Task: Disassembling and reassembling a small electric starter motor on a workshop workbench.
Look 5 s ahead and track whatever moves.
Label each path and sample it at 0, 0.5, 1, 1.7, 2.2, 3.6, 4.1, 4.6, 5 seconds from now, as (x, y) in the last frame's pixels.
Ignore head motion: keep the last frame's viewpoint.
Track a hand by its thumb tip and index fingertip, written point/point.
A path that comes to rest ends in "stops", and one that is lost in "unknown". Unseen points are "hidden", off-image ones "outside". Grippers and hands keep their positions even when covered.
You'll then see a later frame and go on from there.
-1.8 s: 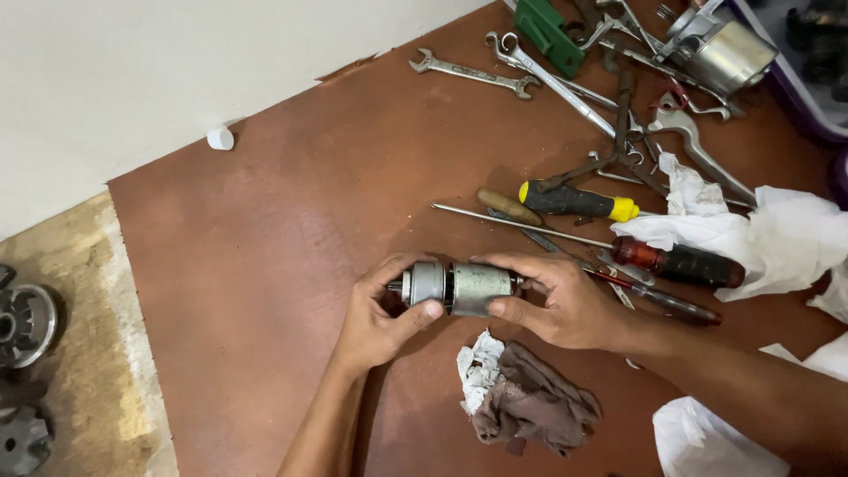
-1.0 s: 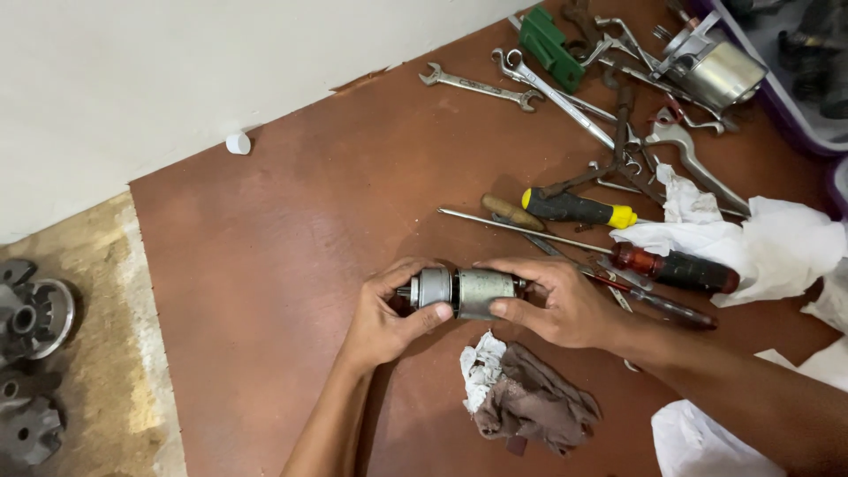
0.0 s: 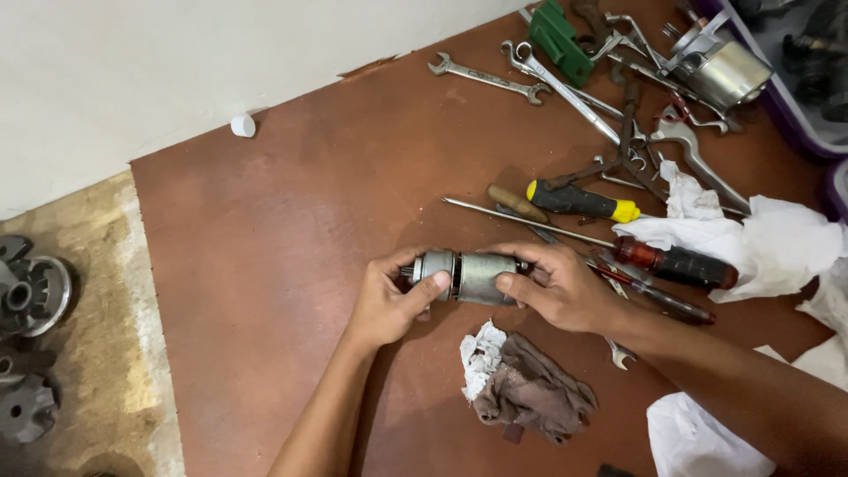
small silver cylindrical starter motor: (468, 277) (465, 275) (469, 278) (471, 278) (477, 296) (476, 304) (475, 296) (477, 287) (476, 287)
left hand: (446, 277)/(447, 262) (428, 243)/(445, 279) (427, 239)/(440, 286) (427, 239)/(441, 287) (438, 276)/(449, 270) (431, 274)/(448, 283) (430, 260)/(443, 280) (429, 243)/(421, 297) (443, 252)/(449, 278)
right hand: (500, 280)/(485, 258) (500, 267)/(483, 259) (500, 263)/(487, 268) (503, 253)/(498, 284) (507, 296)/(485, 278) (527, 305)/(495, 279) (529, 294)/(502, 279) (531, 286)/(509, 283) (528, 284)/(502, 264)

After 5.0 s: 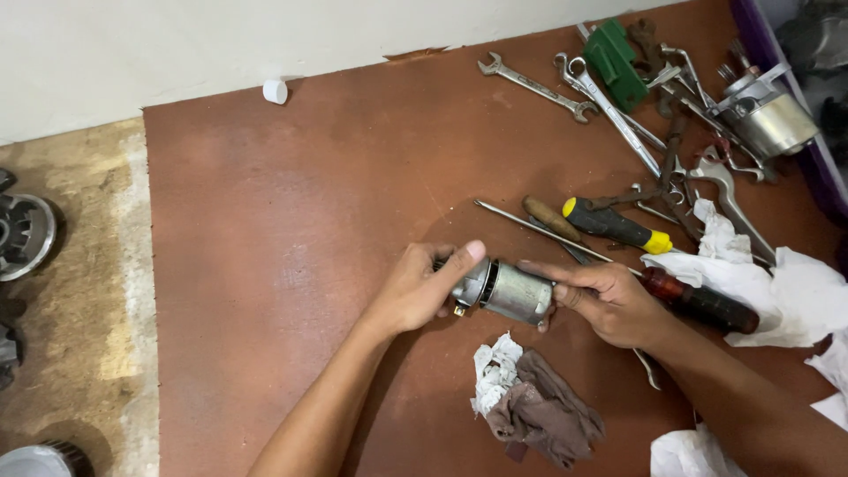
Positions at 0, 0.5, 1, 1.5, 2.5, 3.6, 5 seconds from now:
small silver cylindrical starter motor: (501, 289) (502, 289) (504, 287) (504, 301) (500, 308) (495, 311) (499, 326)
left hand: (480, 248)/(473, 276) (473, 253)/(479, 265) (464, 255)/(469, 257) (466, 269)/(482, 268) (458, 292)/(480, 276) (451, 287)/(470, 281) (541, 353)/(482, 301)
right hand: (552, 293)/(527, 270) (558, 288)/(527, 270) (525, 332)/(521, 264) (524, 342)/(521, 289) (529, 345)/(524, 291) (527, 333)/(509, 302) (512, 355)/(510, 293)

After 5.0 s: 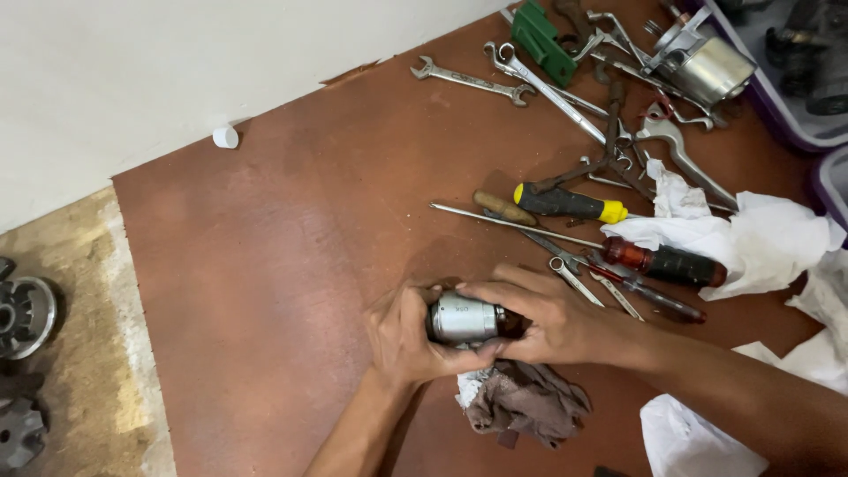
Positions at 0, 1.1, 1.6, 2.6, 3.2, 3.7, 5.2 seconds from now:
left hand: (505, 338)/(439, 298) (440, 293)/(428, 291) (427, 295)/(426, 287) (485, 313)/(434, 293) (486, 310)/(436, 294) (468, 302)/(437, 298) (461, 298)/(435, 298)
right hand: (484, 344)/(465, 285) (484, 347)/(466, 280) (483, 343)/(463, 283) (494, 336)/(468, 281) (497, 336)/(474, 279) (504, 315)/(504, 294) (505, 314)/(506, 300)

